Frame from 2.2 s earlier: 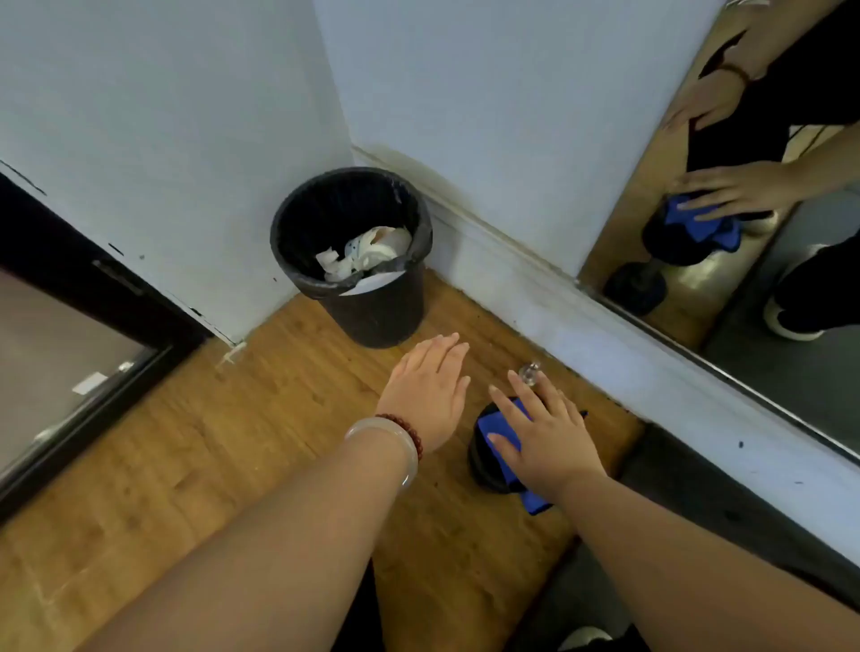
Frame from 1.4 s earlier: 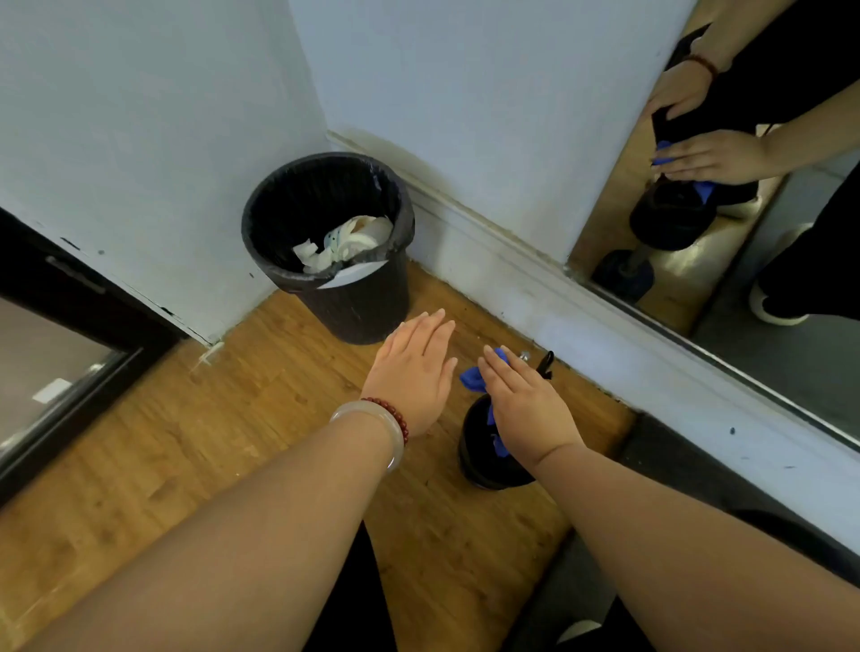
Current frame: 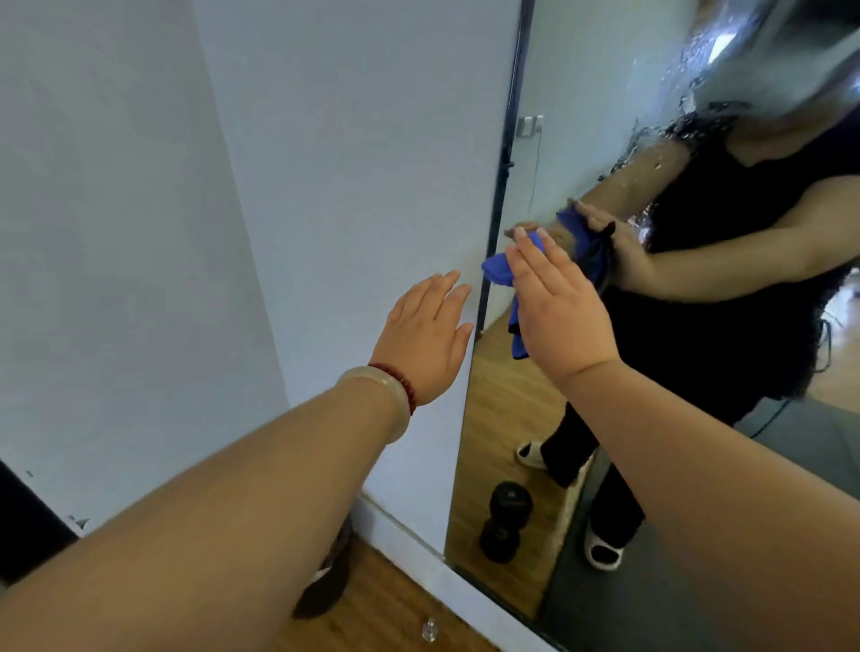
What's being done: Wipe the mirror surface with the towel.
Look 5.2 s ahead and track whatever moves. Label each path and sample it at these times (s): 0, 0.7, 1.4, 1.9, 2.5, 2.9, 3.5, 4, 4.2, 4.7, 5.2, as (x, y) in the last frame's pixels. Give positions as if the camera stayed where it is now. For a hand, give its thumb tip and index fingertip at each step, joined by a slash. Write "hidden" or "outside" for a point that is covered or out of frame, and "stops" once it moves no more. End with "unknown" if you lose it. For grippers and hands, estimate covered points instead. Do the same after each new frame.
blue towel with black trim: (521, 282) outside outside outside outside outside outside outside outside outside outside
left hand: (467, 316)/(462, 274) (572, 19)/outside outside outside outside outside outside outside outside outside outside
right hand: (532, 301)/(518, 249) (648, 1)/outside outside outside outside unknown

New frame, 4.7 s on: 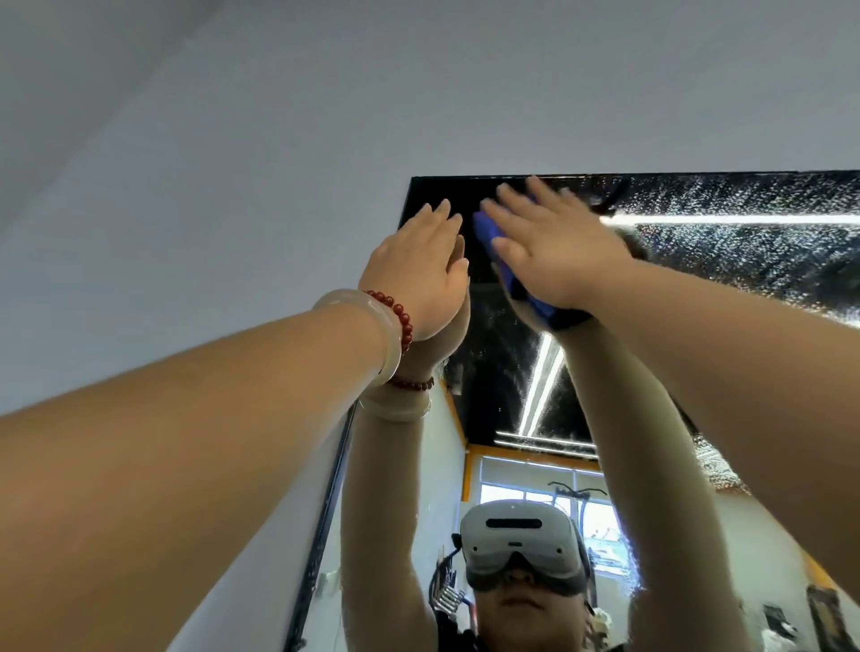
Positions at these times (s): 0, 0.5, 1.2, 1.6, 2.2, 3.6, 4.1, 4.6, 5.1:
blue towel with black trim: (521, 258) (525, 247) (489, 230) (491, 212) (449, 221) (488, 237) (459, 288) (503, 257) (450, 307)
left hand: (462, 251)/(457, 205) (457, 254)/(447, 211) (427, 254)/(426, 208) (411, 248)/(400, 207) (408, 254)/(394, 206) (402, 283)/(394, 234) (406, 291)/(394, 240) (406, 312)/(391, 258) (395, 317)/(379, 266)
right hand: (496, 232)/(485, 192) (506, 216)/(488, 183) (464, 202)/(452, 169) (472, 182)/(465, 149) (423, 188)/(406, 164) (468, 211)/(466, 172) (424, 270)/(406, 229) (479, 235)/(483, 191) (414, 290)/(391, 249)

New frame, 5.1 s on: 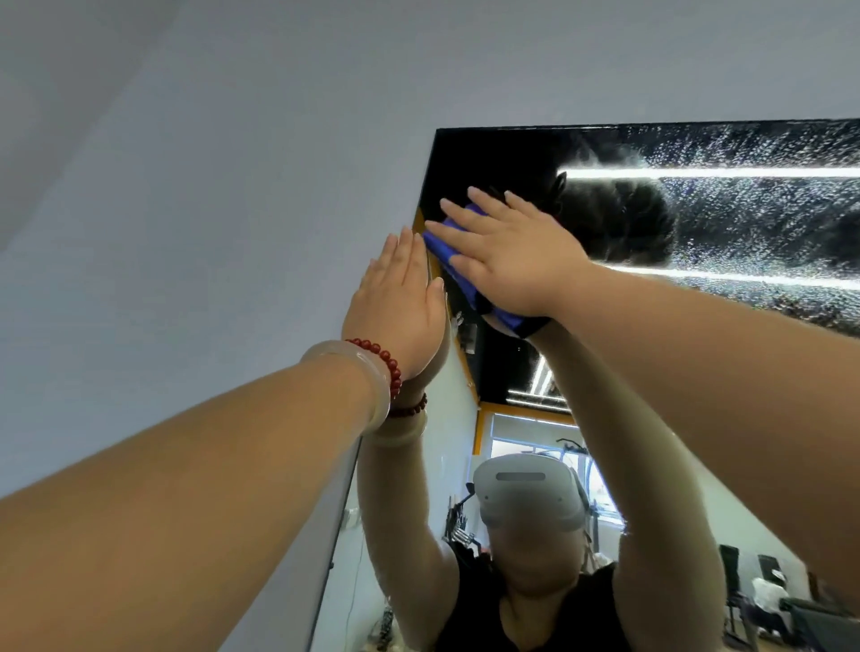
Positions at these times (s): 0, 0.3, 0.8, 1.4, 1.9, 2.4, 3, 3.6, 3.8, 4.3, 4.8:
blue towel with black trim: (481, 265) (465, 267) (482, 241) (479, 269) (453, 294) (481, 282) (460, 300) (441, 318) (464, 298) (473, 310) (457, 330)
left hand: (431, 274)/(416, 226) (414, 285)/(405, 237) (408, 289)/(397, 241) (422, 290)/(416, 243) (414, 324)/(406, 269) (411, 324)/(402, 270) (405, 340)/(392, 279) (403, 337)/(389, 280) (410, 347)/(393, 286) (406, 356)/(388, 294) (407, 357)/(388, 293)
right hand: (449, 249)/(427, 211) (432, 250)/(410, 214) (451, 220)/(442, 181) (449, 248)/(437, 204) (423, 281)/(411, 232) (448, 266)/(439, 215) (432, 283)/(420, 236) (406, 310)/(396, 258) (429, 283)/(432, 233) (443, 290)/(446, 237) (424, 323)/(423, 267)

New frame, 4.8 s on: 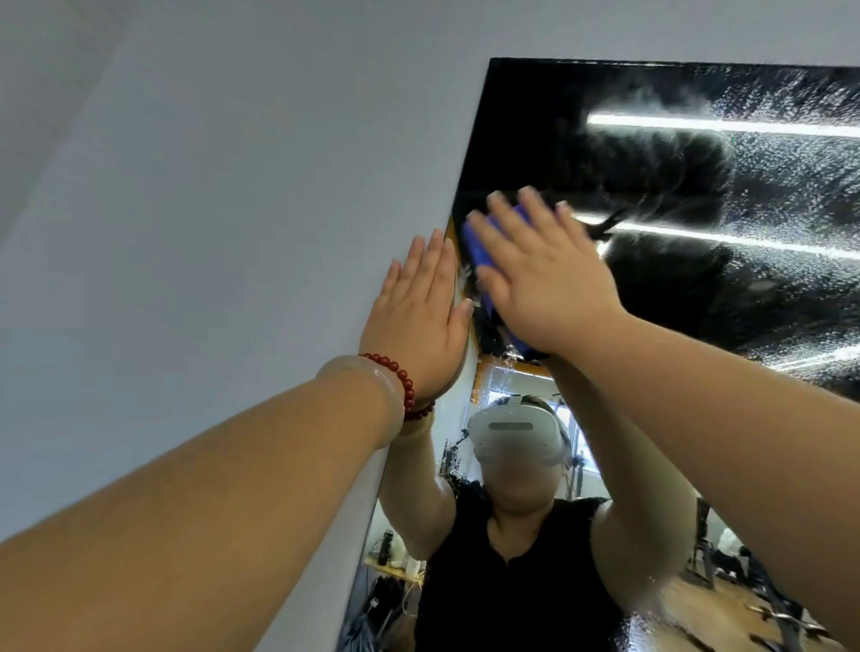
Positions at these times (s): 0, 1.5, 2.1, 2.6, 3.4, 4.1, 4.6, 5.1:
blue towel with black trim: (511, 269) (572, 267) (500, 295) (492, 296) (491, 330) (513, 344) (479, 388) (486, 396)
left hand: (461, 292)/(446, 230) (464, 295)/(449, 237) (449, 309)/(435, 249) (446, 317)/(433, 252) (425, 352)/(421, 285) (429, 373)/(430, 307) (423, 406)/(423, 334) (409, 430)/(420, 355)
right hand: (482, 260)/(480, 206) (545, 250)/(537, 201) (470, 291)/(457, 241) (456, 295)/(455, 241) (457, 334)/(453, 276) (482, 336)/(495, 277) (441, 409)/(442, 346) (451, 395)/(458, 333)

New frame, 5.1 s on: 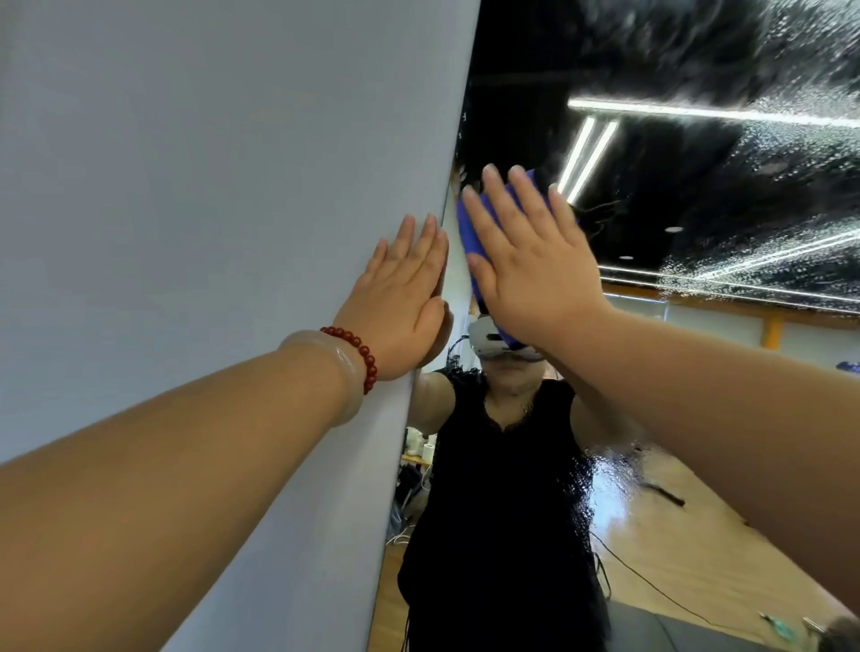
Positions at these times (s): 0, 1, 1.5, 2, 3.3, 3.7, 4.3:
blue towel with black trim: (504, 253) (480, 343) (499, 331) (477, 388) (464, 451) (466, 449) (504, 443)
left hand: (434, 289)/(439, 218) (434, 331)/(435, 267) (433, 364)/(434, 293) (425, 385)/(435, 318) (423, 408)/(432, 337) (417, 407)/(429, 336) (455, 440)/(453, 354)
right hand: (472, 253)/(475, 195) (451, 371)/(447, 310) (463, 337)/(477, 276) (448, 426)/(437, 364) (446, 490)/(424, 428) (454, 482)/(421, 434) (483, 480)/(463, 413)

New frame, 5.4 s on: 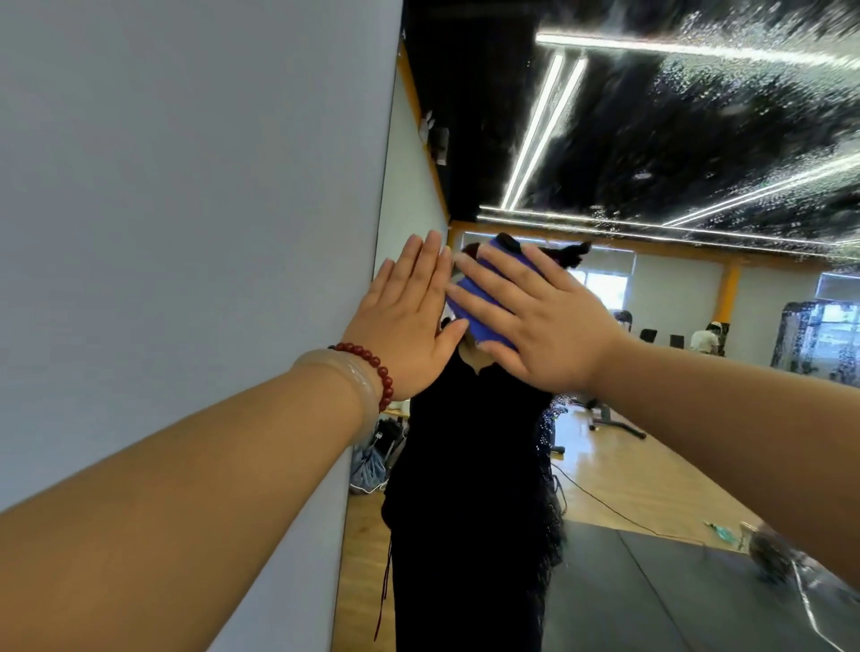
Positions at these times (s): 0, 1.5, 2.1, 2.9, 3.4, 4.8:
blue towel with black trim: (497, 293) (562, 195) (536, 188) (575, 103) (542, 113) (585, 24)
left hand: (462, 310)/(443, 238) (501, 209)/(485, 136) (502, 209)/(484, 135) (498, 167)/(481, 97) (509, 128)/(490, 46) (529, 11)/outside
right hand: (477, 333)/(455, 275) (545, 206)/(531, 156) (514, 206)/(504, 149) (552, 101)/(557, 39) (518, 121)/(505, 63) (560, 17)/outside

